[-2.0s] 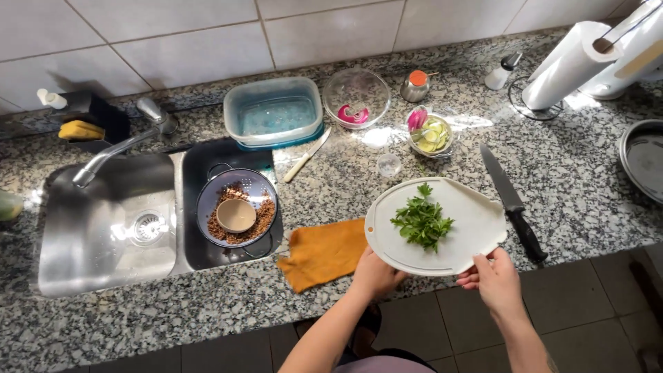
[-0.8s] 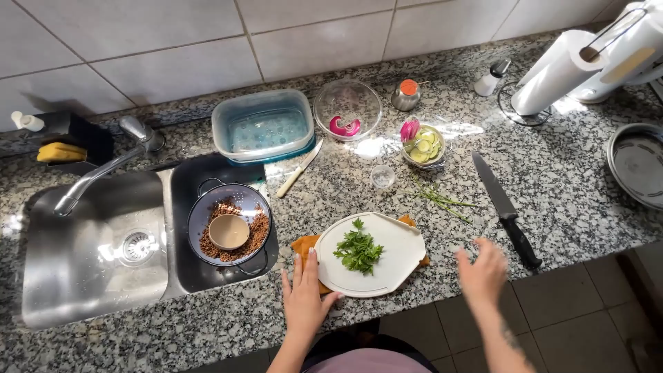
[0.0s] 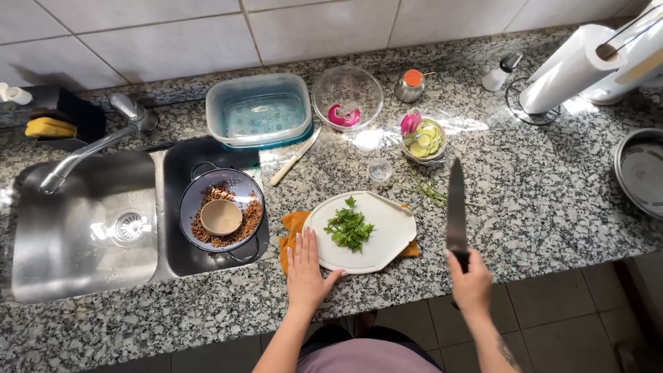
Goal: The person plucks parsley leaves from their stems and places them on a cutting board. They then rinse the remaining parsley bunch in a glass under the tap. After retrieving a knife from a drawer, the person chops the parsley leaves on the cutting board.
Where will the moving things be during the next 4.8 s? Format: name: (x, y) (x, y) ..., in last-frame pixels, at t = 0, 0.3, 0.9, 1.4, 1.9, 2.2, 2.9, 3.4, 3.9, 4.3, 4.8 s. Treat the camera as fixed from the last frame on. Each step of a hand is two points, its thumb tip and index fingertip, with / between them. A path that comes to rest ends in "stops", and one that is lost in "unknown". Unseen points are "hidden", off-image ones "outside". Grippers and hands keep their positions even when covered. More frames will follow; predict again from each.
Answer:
white oval cutting board: (359, 232) (354, 217) stops
pile of parsley leaves: (349, 227) (342, 211) stops
large black-handled knife: (457, 234) (429, 229) (422, 221) (391, 232) (372, 220) (371, 222) (375, 218) (371, 211) (375, 214) (376, 221) (374, 210)
orange cloth: (295, 230) (289, 213) (290, 205) stops
left hand: (345, 269)/(310, 231) (337, 253)/(305, 213) (347, 222)/(325, 188) (329, 226)/(324, 204) (320, 228)/(318, 230) (318, 222)/(312, 224) (320, 216)/(313, 220) (317, 210)/(315, 212) (317, 213)/(313, 213) (320, 222)/(314, 226) (324, 220)/(314, 222)
right hand: (449, 255)/(455, 257) (426, 249)/(431, 244) (414, 235)/(416, 236) (402, 233)/(397, 228) (380, 228)/(376, 226) (384, 224)/(373, 223) (381, 222)/(370, 218) (380, 209)/(372, 207) (382, 213)/(376, 213) stops

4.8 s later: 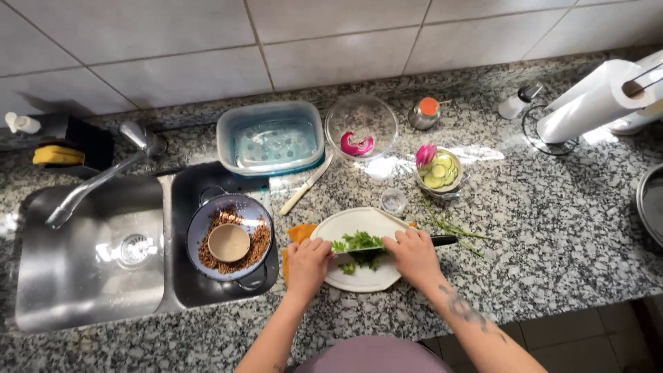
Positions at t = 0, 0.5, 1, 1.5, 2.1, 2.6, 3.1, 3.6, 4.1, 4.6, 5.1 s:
large black-handled knife: (387, 248) (384, 247) (379, 242) (394, 252) (386, 244) (388, 245) (395, 261) (397, 257) (396, 250) (389, 246) (360, 237)
left hand: (335, 257)/(325, 259) (332, 253)/(324, 254) (327, 240)/(321, 241) (332, 253)/(325, 257) (330, 248)/(325, 251) (330, 247)/(325, 252) (334, 262)/(330, 267) (335, 261)/(327, 262) (336, 254)/(327, 255) (332, 250)/(322, 251) (304, 252)/(304, 253)
right hand: (396, 250)/(387, 248) (394, 246)/(386, 245) (388, 242)/(383, 241) (398, 253)/(391, 253) (395, 246)/(388, 245) (397, 247)/(387, 244) (408, 261)/(395, 259) (402, 256)/(393, 255) (398, 250)/(392, 250) (394, 246)/(386, 246) (379, 232)/(366, 232)

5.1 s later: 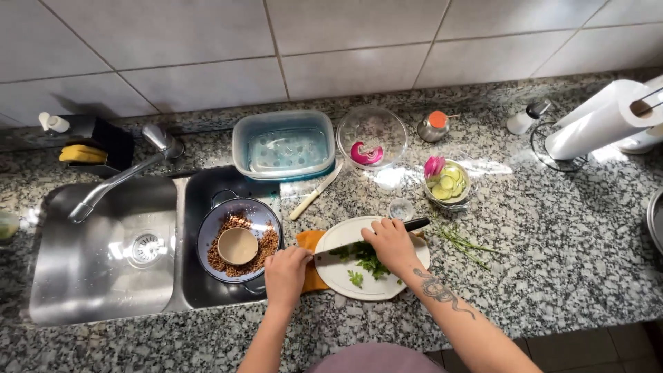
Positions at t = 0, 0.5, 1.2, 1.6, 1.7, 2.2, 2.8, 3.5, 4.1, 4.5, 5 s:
large black-handled knife: (366, 242) (397, 264) (398, 256) (399, 256) (390, 251) (390, 244) (399, 265) (398, 255) (401, 239) (398, 256) (394, 261)
left hand: (310, 255)/(311, 257) (333, 263)/(331, 269) (333, 253)/(328, 256) (330, 249)/(326, 251) (329, 247)/(326, 250) (330, 238)/(327, 244) (334, 267)/(331, 275) (330, 256)/(328, 261) (336, 235)/(333, 240) (337, 244)/(330, 246) (331, 257)/(328, 263)
right hand: (385, 238)/(371, 238) (408, 268)/(399, 262) (403, 258)/(397, 257) (399, 255)/(394, 255) (397, 251)/(393, 252) (398, 242)/(391, 242) (409, 263)/(398, 260) (405, 257)/(397, 256) (407, 245)/(400, 242) (401, 258)/(399, 258) (401, 261)/(396, 261)

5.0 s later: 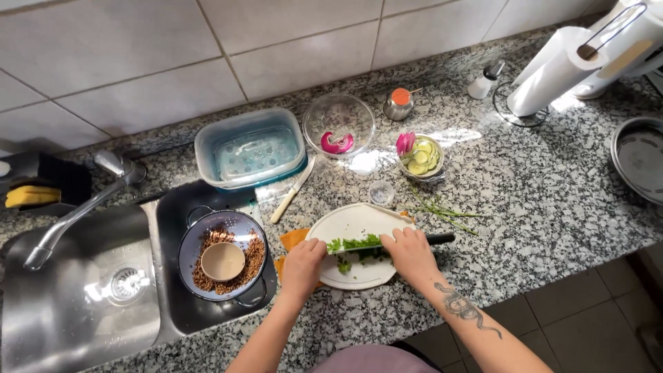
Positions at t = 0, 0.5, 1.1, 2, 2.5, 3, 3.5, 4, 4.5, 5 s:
large black-handled knife: (385, 246) (384, 243) (386, 241) (396, 249) (392, 244) (388, 235) (389, 234) (383, 222) (377, 241) (394, 248)
left hand: (321, 253)/(319, 259) (320, 248)/(317, 253) (322, 239)/(318, 244) (319, 260)/(328, 258) (325, 247)/(324, 252) (326, 240)/(321, 246) (327, 241)/(322, 245) (318, 245)/(316, 248) (318, 259)/(316, 260) (326, 246)/(322, 251)
right hand: (393, 244)/(388, 245) (392, 244)/(384, 243) (388, 237)/(385, 237) (406, 250)/(394, 248) (394, 241)/(389, 241) (395, 234)/(390, 237) (395, 232)/(389, 235) (385, 226)/(384, 224) (397, 236)/(379, 232) (395, 248)/(394, 252)

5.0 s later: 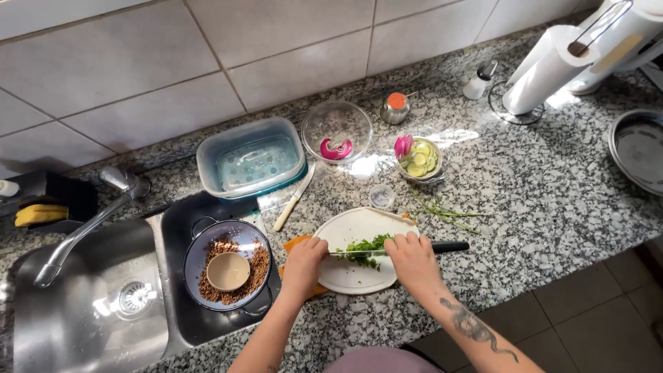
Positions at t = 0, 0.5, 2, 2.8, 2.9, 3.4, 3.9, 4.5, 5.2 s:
large black-handled knife: (394, 250) (393, 243) (391, 247) (388, 236) (393, 235) (392, 235) (401, 229) (387, 255) (399, 244)
left hand: (326, 252)/(322, 257) (327, 248)/(322, 251) (327, 260)/(327, 263) (328, 247)/(323, 252) (327, 248)/(323, 252) (323, 245)/(322, 249) (337, 227)/(334, 232) (319, 266)/(321, 268) (327, 252)/(326, 256)
right hand: (395, 249)/(393, 253) (394, 240)/(391, 244) (405, 247)/(392, 246) (393, 236)/(390, 238) (392, 235)/(389, 237) (393, 234)/(388, 236) (405, 230)/(404, 227) (403, 252)/(391, 255) (397, 245)/(394, 247)

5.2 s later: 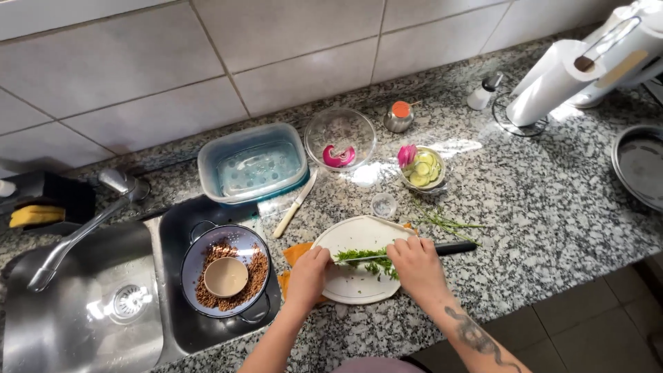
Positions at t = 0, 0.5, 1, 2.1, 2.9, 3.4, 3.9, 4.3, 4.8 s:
large black-handled knife: (402, 255) (396, 250) (391, 250) (405, 256) (403, 252) (402, 248) (397, 247) (391, 246) (412, 257)
left hand: (329, 261)/(328, 264) (324, 258)/(322, 261) (326, 252)/(321, 256) (338, 279)/(338, 284) (333, 273)/(331, 275) (330, 266)/(330, 269) (326, 263)/(328, 265) (324, 262)/(325, 263) (356, 300)/(361, 302)
right hand: (399, 256)/(396, 258) (392, 249)/(393, 253) (393, 247)/(390, 248) (429, 257)/(406, 255) (403, 253)/(402, 257) (404, 247)/(403, 254) (398, 248)/(395, 250) (396, 245)/(393, 247) (421, 248)/(412, 255)

